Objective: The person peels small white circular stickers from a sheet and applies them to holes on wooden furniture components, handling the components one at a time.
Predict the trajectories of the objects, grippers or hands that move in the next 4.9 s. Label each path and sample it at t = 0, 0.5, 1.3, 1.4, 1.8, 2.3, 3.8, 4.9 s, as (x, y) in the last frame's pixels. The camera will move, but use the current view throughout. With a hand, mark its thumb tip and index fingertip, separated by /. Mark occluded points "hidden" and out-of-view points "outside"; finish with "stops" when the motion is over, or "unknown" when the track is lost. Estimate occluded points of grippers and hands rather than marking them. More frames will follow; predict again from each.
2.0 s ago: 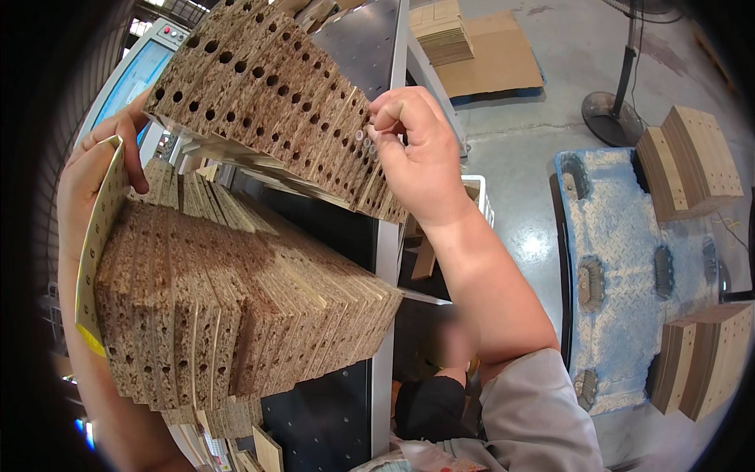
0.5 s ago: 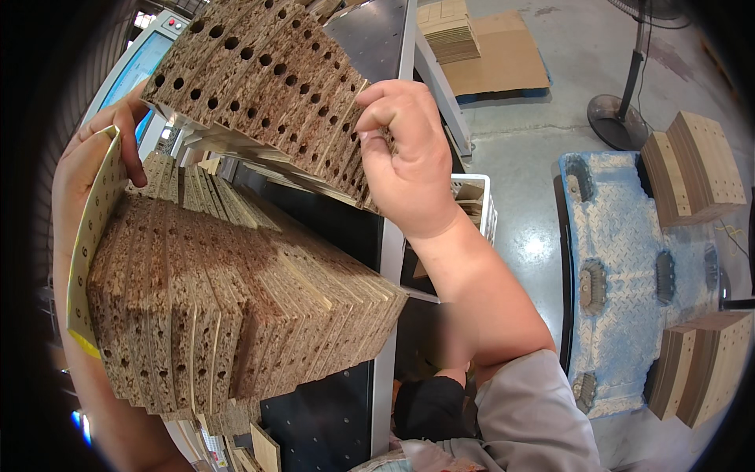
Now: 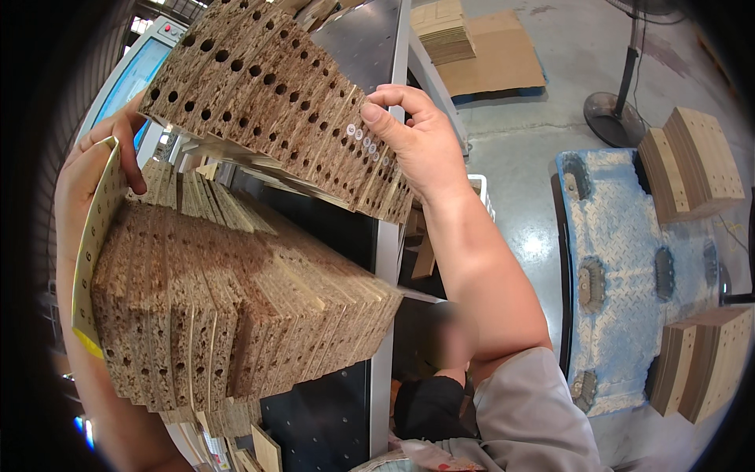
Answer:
white sticker sheet with yellow backing: (94, 242) (93, 238) (118, 232) (120, 231) (249, 444) outside outside outside
light wooden panels with drilled holes: hidden hidden hidden hidden hidden outside (282, 443) (372, 443)
left hand: (116, 132)/(123, 161) (117, 132)/(126, 161) (127, 140)/(130, 163) (118, 135)/(124, 153) (169, 444)/(194, 439) outside outside/(262, 465) outside
right hand: (356, 118)/(369, 98) (360, 141)/(367, 106) (451, 161)/(439, 150) (476, 237)/(462, 232) (478, 389)/(478, 392) outside outside/(311, 470) outside

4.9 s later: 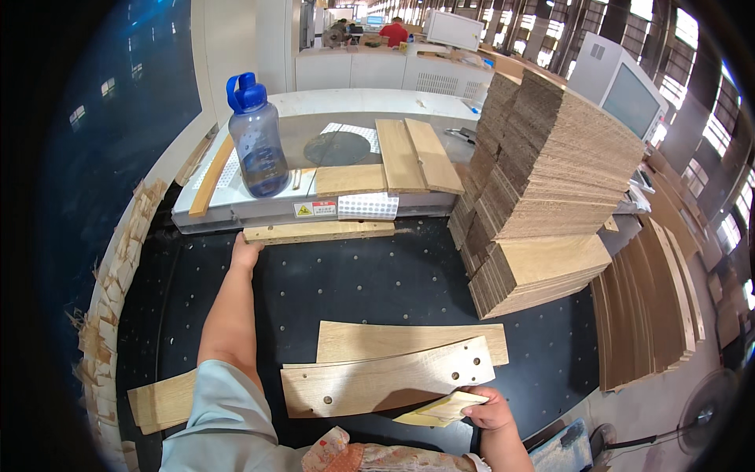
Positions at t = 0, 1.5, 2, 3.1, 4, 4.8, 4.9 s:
white sticker sheet with yellow backing: (441, 409) (442, 419) (500, 406) (528, 389) (540, 393) (534, 400) (534, 404)
pair of wooden panels with drilled holes: (319, 231) (369, 322) (369, 340) stops
pair of plain wooden panels: (165, 401) (165, 401) (165, 401) (183, 314) (204, 241) stops
left hand: (262, 243)/(246, 231) (343, 324)/(329, 303) (265, 378)/(243, 327) (230, 326)/(234, 277) (224, 240)/(214, 243) (235, 232)/(224, 240) (236, 232)/(224, 240)
right hand: (463, 411)/(462, 402) (467, 423)/(462, 409) (511, 422)/(512, 397) (532, 409)/(534, 379) (518, 385)/(517, 361) (525, 397)/(523, 373) (527, 401)/(525, 377)

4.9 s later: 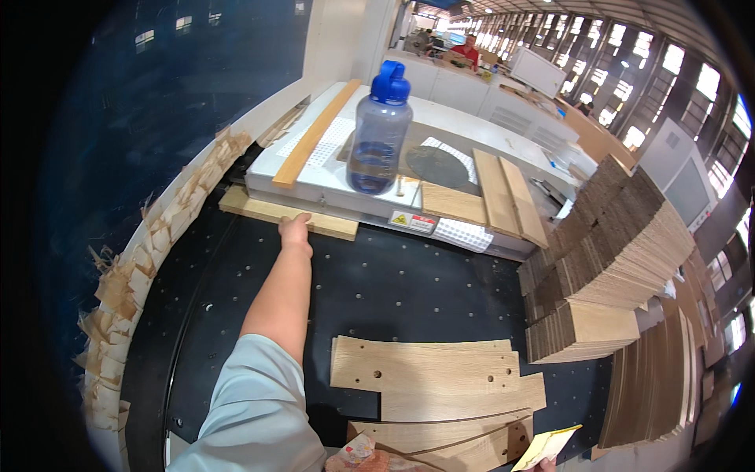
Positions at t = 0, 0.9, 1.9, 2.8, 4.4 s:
white sticker sheet with yellow backing: (545, 447) (539, 447) (535, 432) (398, 412) (360, 329)
light wooden panels with drilled holes: (442, 440) (442, 440) (442, 440) (435, 435) (426, 440)
pair of plain wooden panels: (288, 214) (288, 213) (264, 222) stops
left hand: (309, 215)/(288, 217) (307, 216)/(289, 216) (389, 352)/(398, 337) (391, 419)/(397, 408) (346, 345)/(357, 326)
right hand: (541, 444)/(543, 422) (537, 462)/(541, 441) (538, 453)/(543, 430) (486, 462)/(517, 428) (519, 435)/(515, 387)

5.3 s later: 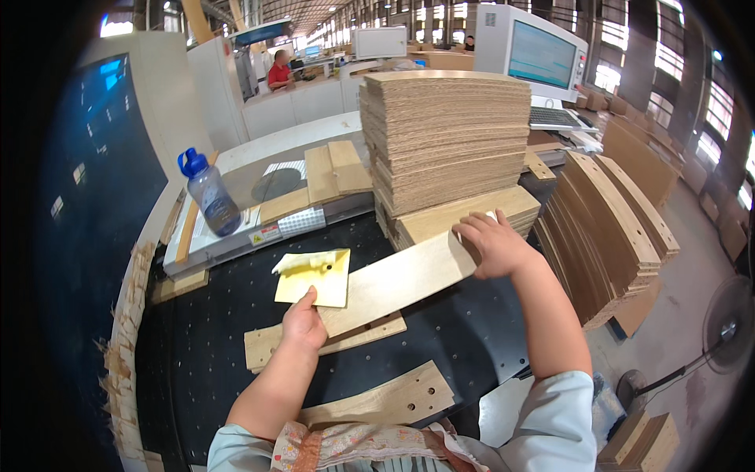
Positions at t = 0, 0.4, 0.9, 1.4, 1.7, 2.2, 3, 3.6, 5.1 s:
white sticker sheet with yellow backing: (313, 277) (370, 231) (369, 233) (332, 253) (371, 282) (416, 349) (460, 354) (452, 356) (441, 348)
plain light wooden panel: (401, 275) (464, 251) (480, 243) (466, 218) stops
left hand: (316, 286)/(318, 279) (371, 245)/(372, 242) (372, 241)/(375, 238) (328, 270)/(336, 264) (360, 301)/(363, 287) (362, 352)/(367, 309) (407, 367)/(404, 344) (417, 391)/(427, 372) (401, 382)/(403, 349)
right hand: (482, 268)/(463, 230) (433, 281)/(414, 255) (418, 269)/(409, 250) (441, 248)/(433, 227) (463, 249)/(464, 225) (445, 360)/(452, 346) (482, 392)/(482, 391) (479, 392)/(482, 389) (463, 387)/(469, 363)

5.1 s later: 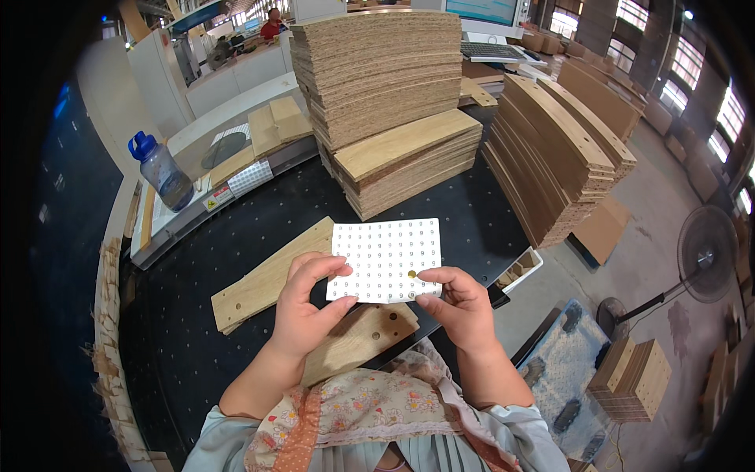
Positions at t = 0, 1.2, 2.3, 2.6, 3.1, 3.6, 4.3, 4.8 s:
white sticker sheet with yellow backing: (385, 261) (367, 268) (362, 277) (362, 295) (365, 316) (337, 313) (351, 327) (350, 327)
thin wooden toothpick: hidden hidden hidden (301, 330) (322, 316) (349, 322) (363, 320) (360, 319)
left hand: (351, 303)/(344, 264) (305, 279)/(301, 276) (329, 333)/(325, 333) (305, 330)/(302, 329) (319, 319)/(320, 318) (348, 325)/(345, 323) (355, 324)/(359, 322) (355, 323)/(358, 324)
right hand: (418, 303)/(418, 275) (405, 305)/(404, 286) (407, 317)/(401, 290) (409, 311)/(399, 300) (415, 324)/(400, 316) (392, 332)/(388, 317) (372, 324)/(369, 322) (370, 323)/(369, 316)

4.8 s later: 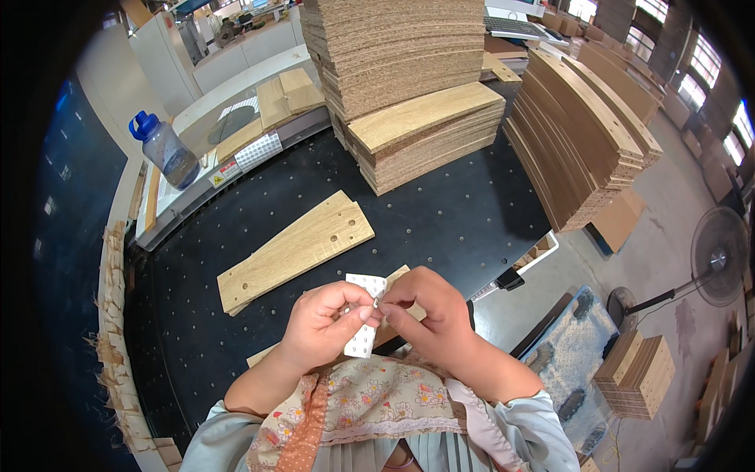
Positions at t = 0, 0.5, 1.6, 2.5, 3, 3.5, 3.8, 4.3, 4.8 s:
white sticker sheet with yellow backing: (363, 313) (350, 301) (358, 303) (356, 302) (355, 301) (355, 301) (354, 300) (355, 299) (363, 305)

